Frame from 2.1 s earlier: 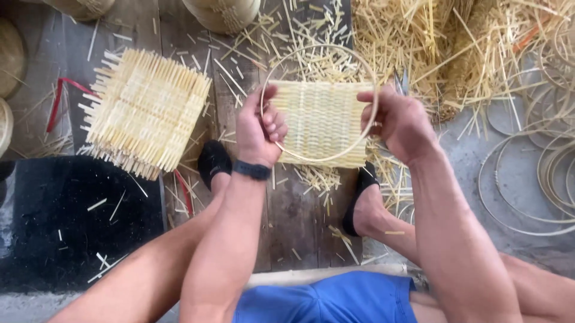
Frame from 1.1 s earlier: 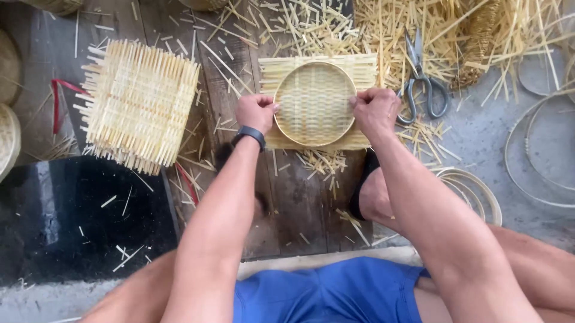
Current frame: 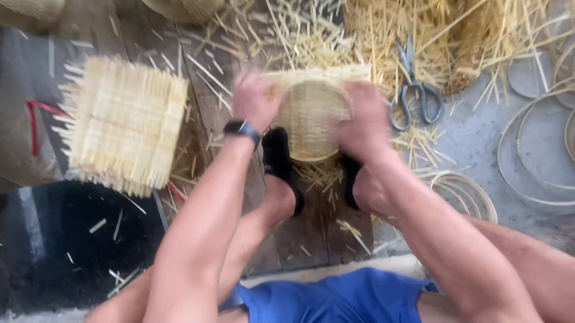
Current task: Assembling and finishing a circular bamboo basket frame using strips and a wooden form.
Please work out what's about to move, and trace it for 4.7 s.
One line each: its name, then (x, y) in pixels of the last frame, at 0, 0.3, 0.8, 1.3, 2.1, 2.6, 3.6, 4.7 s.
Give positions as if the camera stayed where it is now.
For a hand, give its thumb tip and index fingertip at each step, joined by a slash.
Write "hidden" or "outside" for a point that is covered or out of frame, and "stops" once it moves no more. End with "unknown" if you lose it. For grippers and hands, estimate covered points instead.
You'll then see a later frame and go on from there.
thin bamboo hoop: (313, 120) (325, 111) (311, 118) (306, 117) (301, 108) (310, 117) stops
woven bamboo mat: (313, 115) (326, 93) (311, 97) (311, 108) (331, 97) (333, 102) stops
round dark wooden form: hidden hidden hidden hidden (301, 107) (311, 117) stops
large metal scissors: (411, 85) (411, 85) (411, 85) (411, 85) (384, 87) (412, 96) (364, 108) (363, 106)
left hand: (285, 87)/(281, 82) (314, 71)/(315, 68) (301, 69)/(305, 73) (298, 71)/(295, 77) (326, 120)/(295, 74) (310, 143)/(339, 103) (329, 134)/(319, 91) (328, 144)/(324, 94)
right hand: (325, 121)/(341, 90) (291, 158)/(291, 118) (319, 79)/(316, 75) (356, 56)/(349, 55) (377, 120)/(397, 99) (379, 123)/(381, 126) (371, 116)/(386, 111) (379, 112)/(390, 116)

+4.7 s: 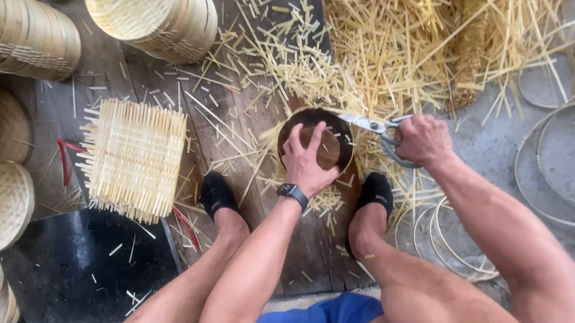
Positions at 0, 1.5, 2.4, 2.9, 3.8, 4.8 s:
thin bamboo hoop: (315, 146) (315, 147) (318, 146) (317, 152) (322, 162) (330, 154)
round dark wooden form: (315, 146) (315, 147) (318, 146) (318, 152) (321, 166) (330, 151)
large metal scissors: (377, 127) (366, 122) (365, 124) (363, 123) (410, 102) (410, 102)
left hand: (333, 172)/(325, 124) (324, 170)/(323, 126) (333, 162)/(319, 119) (319, 178)/(338, 139) (340, 129)/(335, 126) (294, 160)/(300, 159)
right hand: (396, 132)/(411, 136) (371, 135)/(397, 124) (375, 133)/(397, 116) (379, 138)/(396, 117) (353, 154)/(356, 158) (357, 167)/(351, 168)

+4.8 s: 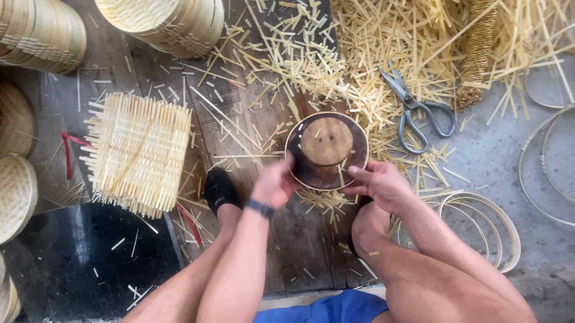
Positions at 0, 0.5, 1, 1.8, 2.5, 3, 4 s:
thin bamboo hoop: (327, 151) (317, 148) (323, 142) (300, 100) outside outside outside
woven bamboo mat: hidden hidden (320, 118) (301, 99) outside outside outside
round dark wooden form: (327, 148) (320, 148) (326, 147) (419, 134) (418, 134) (373, 137) (299, 144)
woven bamboo mat: (139, 153) (139, 153) (139, 153) (139, 153) (139, 153) (139, 153) (128, 126)
left hand: (290, 157)/(297, 156) (290, 164)/(292, 156) (298, 135)/(298, 124) (306, 144)/(312, 130) (131, 17)/(145, 6) (260, 93)/(249, 75) (161, 148)/(165, 144)
right hand: (353, 164)/(348, 165) (351, 161)/(356, 163) (333, 163)/(349, 134) (403, 139)/(437, 107) (404, 139)/(438, 105) (381, 136)/(392, 105) (354, 126)/(348, 129)

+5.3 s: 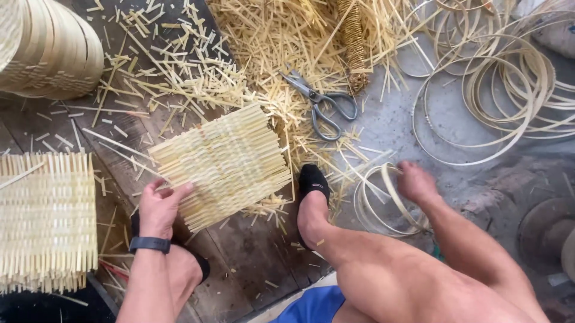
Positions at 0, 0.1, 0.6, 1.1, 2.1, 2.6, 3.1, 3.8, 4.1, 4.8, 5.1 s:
thin bamboo hoop: (402, 197) (403, 180) (396, 122) (407, 100) (258, 199) (280, 254) (200, 133) (209, 140) (237, 152) (245, 152) (245, 151)
bunch of small bamboo hoops: (388, 200) (384, 184) (387, 124) (393, 119) stops
left hand: (191, 187)/(165, 178) (186, 187)/(160, 178) (155, 193)/(122, 190) (151, 171)/(126, 158) (236, 191)/(248, 186) (184, 145)/(224, 213) (109, 170)/(145, 155) (143, 146)/(150, 142) (201, 166)/(196, 161) (213, 166)/(205, 161) (214, 166)/(208, 164)
right hand: (401, 179)/(399, 162) (405, 161)/(408, 156) (415, 120)/(414, 119) (407, 127)/(401, 126) (261, 213)/(252, 198) (236, 208)/(219, 202) (274, 76)/(256, 112) (255, 116)/(253, 103) (269, 133)/(268, 121) (276, 130)/(280, 123) (274, 133)/(279, 125)

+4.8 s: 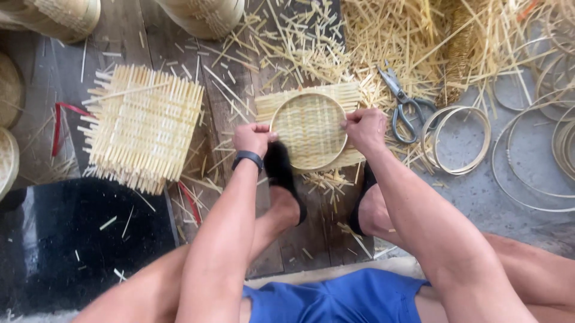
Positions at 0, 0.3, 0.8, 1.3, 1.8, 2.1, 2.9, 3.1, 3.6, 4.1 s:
woven bamboo mat: (309, 128) (309, 128) (312, 128) (320, 126) (319, 127) (327, 128) (335, 102) (336, 102) (318, 130) (327, 79)
thin bamboo hoop: (308, 131) (308, 131) (311, 140) (316, 138) (316, 134) (321, 136) (325, 123) (327, 121) (315, 137) (320, 85)
left hand: (274, 136)/(269, 129) (273, 137)/(268, 133) (282, 123)/(278, 124) (305, 98)/(308, 99) (308, 97)/(306, 90) (313, 94)/(313, 90) (311, 91)/(314, 88) (313, 90)/(314, 90) (310, 91)/(307, 104) (320, 94)/(310, 86)
right hand: (344, 120)/(349, 115) (342, 122)/(348, 116) (345, 127)/(351, 132) (313, 171)/(315, 186) (316, 166)/(317, 166) (319, 167)/(318, 169) (301, 158)/(296, 136) (303, 159)/(298, 133) (327, 94)/(324, 97) (422, 91)/(432, 100)

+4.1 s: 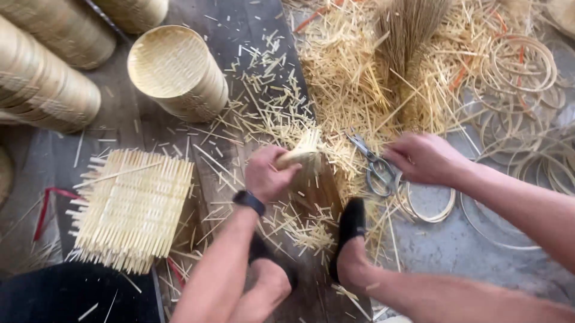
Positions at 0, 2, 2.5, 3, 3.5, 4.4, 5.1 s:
round dark wooden form: (313, 188) (313, 188) (313, 188) (294, 189) (296, 188) stops
large metal scissors: (372, 160) (391, 183) (383, 174) (349, 167) (343, 168) (332, 166) (333, 166)
woven bamboo mat: (301, 156) (290, 187) (290, 187) (295, 186) (297, 185) stops
thin bamboo hoop: (296, 159) (288, 184) (288, 184) (294, 188) (296, 188) stops
right hand: (386, 156)/(397, 162) (377, 197)/(382, 199) (370, 191)/(380, 194) (352, 179)/(367, 160) (351, 177)/(364, 169) (342, 180)/(357, 171) (342, 178)/(357, 166)

